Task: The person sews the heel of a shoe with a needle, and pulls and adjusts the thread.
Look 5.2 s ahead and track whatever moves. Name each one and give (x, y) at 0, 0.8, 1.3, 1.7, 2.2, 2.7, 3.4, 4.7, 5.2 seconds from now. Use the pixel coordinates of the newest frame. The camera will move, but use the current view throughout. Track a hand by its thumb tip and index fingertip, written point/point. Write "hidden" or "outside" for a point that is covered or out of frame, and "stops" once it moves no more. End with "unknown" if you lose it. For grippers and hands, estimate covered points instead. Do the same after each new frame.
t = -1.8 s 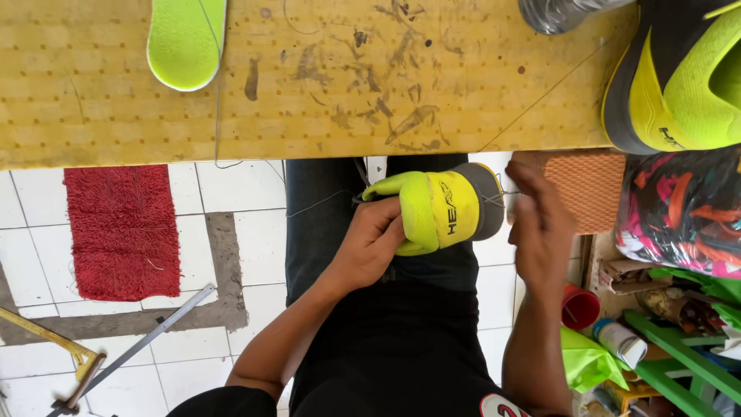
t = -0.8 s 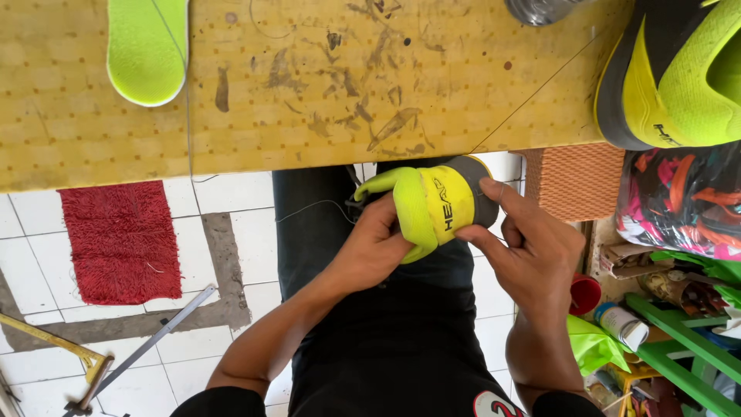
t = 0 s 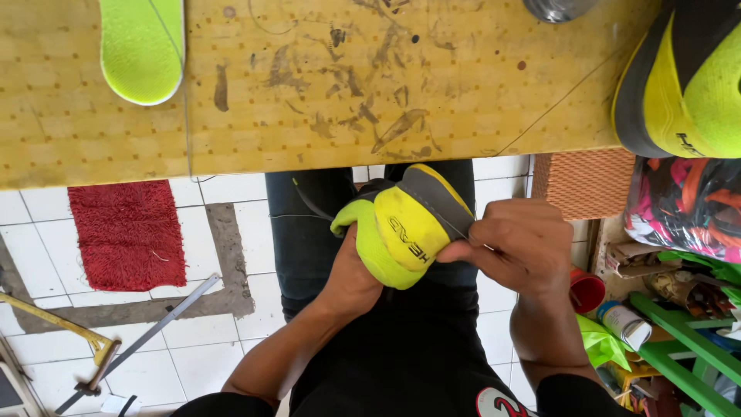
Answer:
neon yellow and gray HEAD shoe: (405, 227) (410, 223) (410, 220) (411, 219) (411, 217) (403, 215) (406, 220) (419, 219) (425, 221)
sewing awl needle with dark handle: hidden hidden (480, 238) (469, 224) (467, 220) (457, 217) (461, 217) hidden hidden
thin gray sewing thread: (454, 229) (465, 208) (467, 200) (465, 200) (465, 200) (465, 200) (467, 182) (481, 178) (541, 196)
left hand: (412, 259)/(418, 237) (378, 271)/(410, 233) (403, 261)/(422, 243) (408, 260)/(425, 243) (414, 261)/(430, 245) (411, 256)/(428, 251) (379, 264)/(375, 250) (400, 245)/(411, 259) (409, 246)/(419, 245)
right hand: (438, 248)/(470, 245) (502, 187)/(513, 199) (484, 249)/(490, 233) (480, 226)/(481, 222) (485, 231)/(481, 219) (477, 211)/(514, 241) (474, 219)/(492, 222) (520, 206)/(501, 225) unknown

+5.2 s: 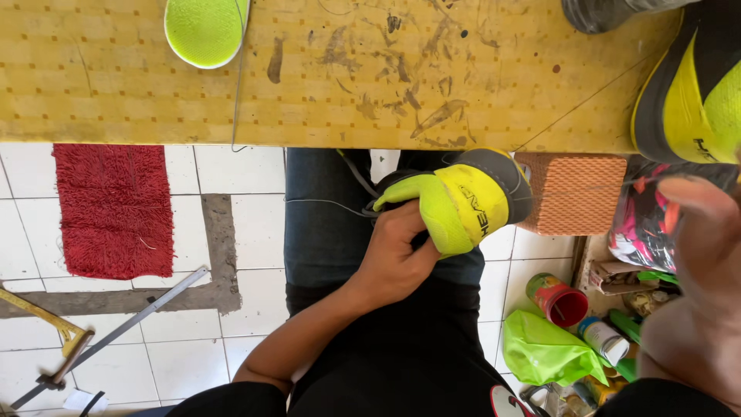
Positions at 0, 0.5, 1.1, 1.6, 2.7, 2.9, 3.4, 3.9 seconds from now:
neon yellow and gray HEAD shoe: (463, 204) (458, 202) (442, 207) (434, 202) (435, 198) (433, 197) (438, 201) (443, 203)
sewing awl needle with dark handle: hidden (597, 245) (665, 218) (523, 161) hidden hidden hidden hidden
thin gray sewing thread: (573, 189) (482, 212) (526, 197) (481, 169) (346, 237) (338, 237) (485, 211) (490, 214)
left hand: (446, 227)/(455, 228) (436, 225)/(445, 229) (411, 224)/(425, 237) (407, 220)/(425, 229) (281, 260)/(316, 253) (181, 300)/(163, 308) (432, 220)/(438, 215) (429, 223)/(435, 209)

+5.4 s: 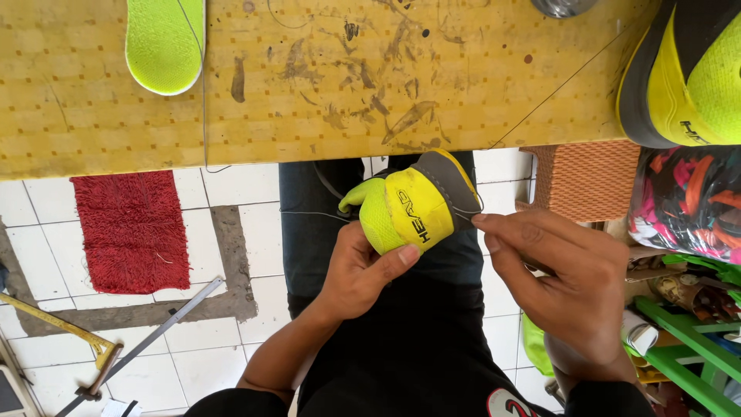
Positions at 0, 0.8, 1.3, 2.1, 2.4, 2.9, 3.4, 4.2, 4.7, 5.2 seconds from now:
neon yellow and gray HEAD shoe: (412, 206) (412, 205) (408, 209) (422, 209) (426, 205) (427, 210) (430, 210) (412, 212) stops
sewing awl needle with dark handle: (468, 215) (465, 208) (475, 196) (489, 177) (488, 182) hidden hidden hidden (524, 227) (545, 190)
thin gray sewing thread: (470, 206) (470, 206) (470, 206) (283, 236) (304, 247) (308, 253) (485, 180) (465, 214) (460, 200) (467, 183)
left hand: (417, 249)/(428, 226) (423, 250)/(432, 232) (429, 255)/(440, 235) (422, 257)/(428, 262) (437, 231)/(444, 222) (445, 217)/(442, 190) (437, 219)/(441, 212) (398, 218)/(395, 203) (400, 219)/(397, 214) (399, 221)/(397, 213)
right hand: (492, 227)/(479, 221) (493, 229)/(476, 216) (473, 206)/(478, 215) (505, 188)/(528, 180) (491, 184)/(516, 183) (477, 191)/(503, 201) (500, 192)/(588, 211) (643, 213)/(620, 215) (481, 214)/(478, 217) (492, 180)/(487, 169)

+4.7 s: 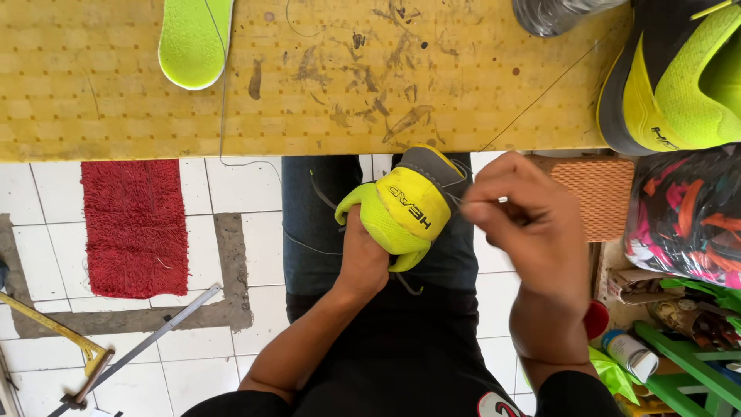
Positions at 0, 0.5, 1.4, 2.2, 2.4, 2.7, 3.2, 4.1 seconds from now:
sewing awl needle with dark handle: (509, 212) (529, 182) (519, 224) hidden hidden hidden (482, 221) (461, 206)
thin gray sewing thread: (454, 195) (461, 180) (456, 191) (439, 213) (460, 189) (453, 205) (453, 207) (462, 190)
left hand: (399, 214)/(396, 210) (398, 216)/(396, 210) (377, 210)/(386, 219) (378, 228)/(389, 236) (391, 219)/(410, 211) (395, 214)/(409, 202) (349, 195)/(355, 184) (401, 213)/(401, 190)
right hand: (470, 200)/(468, 204) (482, 174)/(477, 164) (481, 216)/(491, 166) (422, 219)/(422, 207) (439, 218)/(467, 177) (432, 223)/(464, 219) (435, 216)/(468, 209) (471, 220)/(462, 208)

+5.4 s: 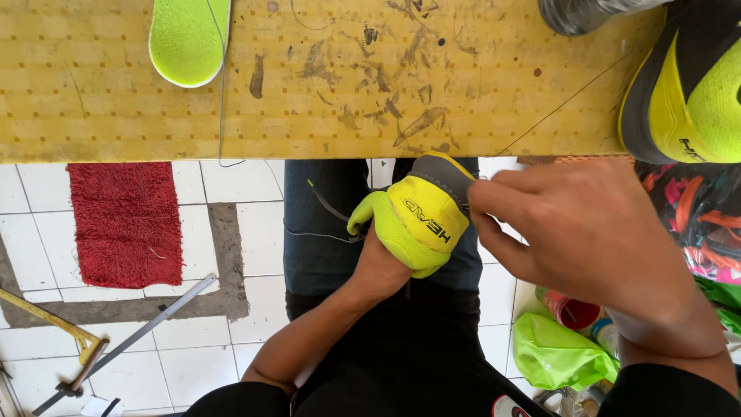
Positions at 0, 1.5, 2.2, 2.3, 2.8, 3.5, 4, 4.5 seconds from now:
neon yellow and gray HEAD shoe: (419, 214) (434, 218) (435, 214) (436, 213) (430, 217) (422, 220) (399, 220) (394, 221)
sewing awl needle with dark handle: (465, 205) hidden hidden (538, 248) (537, 248) (528, 262) (595, 284) (494, 209)
thin gray sewing thread: (324, 236) (324, 248) (523, 206) (509, 205) (504, 213) (486, 219) (479, 226) (441, 193)
left hand: (435, 243)/(421, 199) (442, 242)/(461, 234) (424, 242)/(420, 259) (422, 244)/(421, 259) (417, 244)/(423, 262) (413, 243)/(422, 260) (393, 238)/(402, 238) (372, 226)/(393, 207)
right hand: (486, 203)/(501, 219) (531, 206)/(522, 219) (600, 215)/(576, 225) (567, 248)/(543, 260) (562, 212)/(544, 217) (546, 226)/(523, 226) (556, 287)/(532, 216) (460, 190)/(452, 199)

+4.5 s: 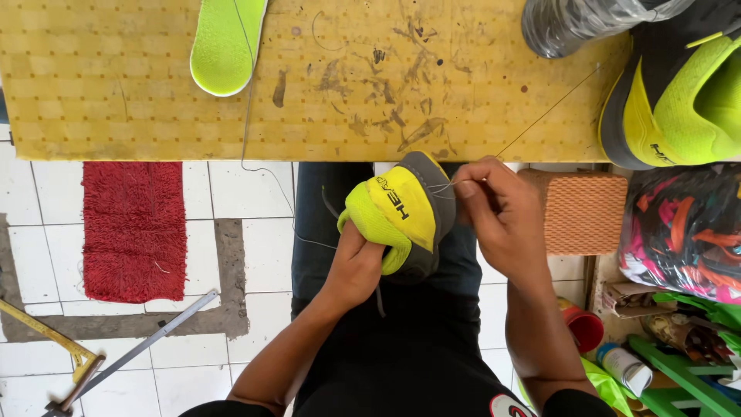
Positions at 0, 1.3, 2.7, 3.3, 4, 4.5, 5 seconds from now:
neon yellow and gray HEAD shoe: (401, 214) (398, 214) (398, 212) (389, 182) (385, 168) (381, 165) (386, 171)
sewing awl needle with dark handle: (491, 199) hidden hidden (472, 151) hidden hidden hidden
thin gray sewing thread: (443, 188) (323, 225) (437, 209) (430, 129) (455, 177) (431, 106) (433, 208)
left hand: (380, 219)/(400, 202) (236, 249)/(245, 269) (395, 225)/(396, 202) (350, 171)/(352, 170) (324, 106)/(323, 114) (305, 99)/(318, 111) (297, 83)/(311, 101)
right hand: (461, 182)/(454, 191) (429, 223)/(476, 245) (425, 220)/(451, 226) (414, 155)/(449, 152) (398, 75)/(464, 106) (480, 152)/(448, 160) (434, 302)/(424, 314)

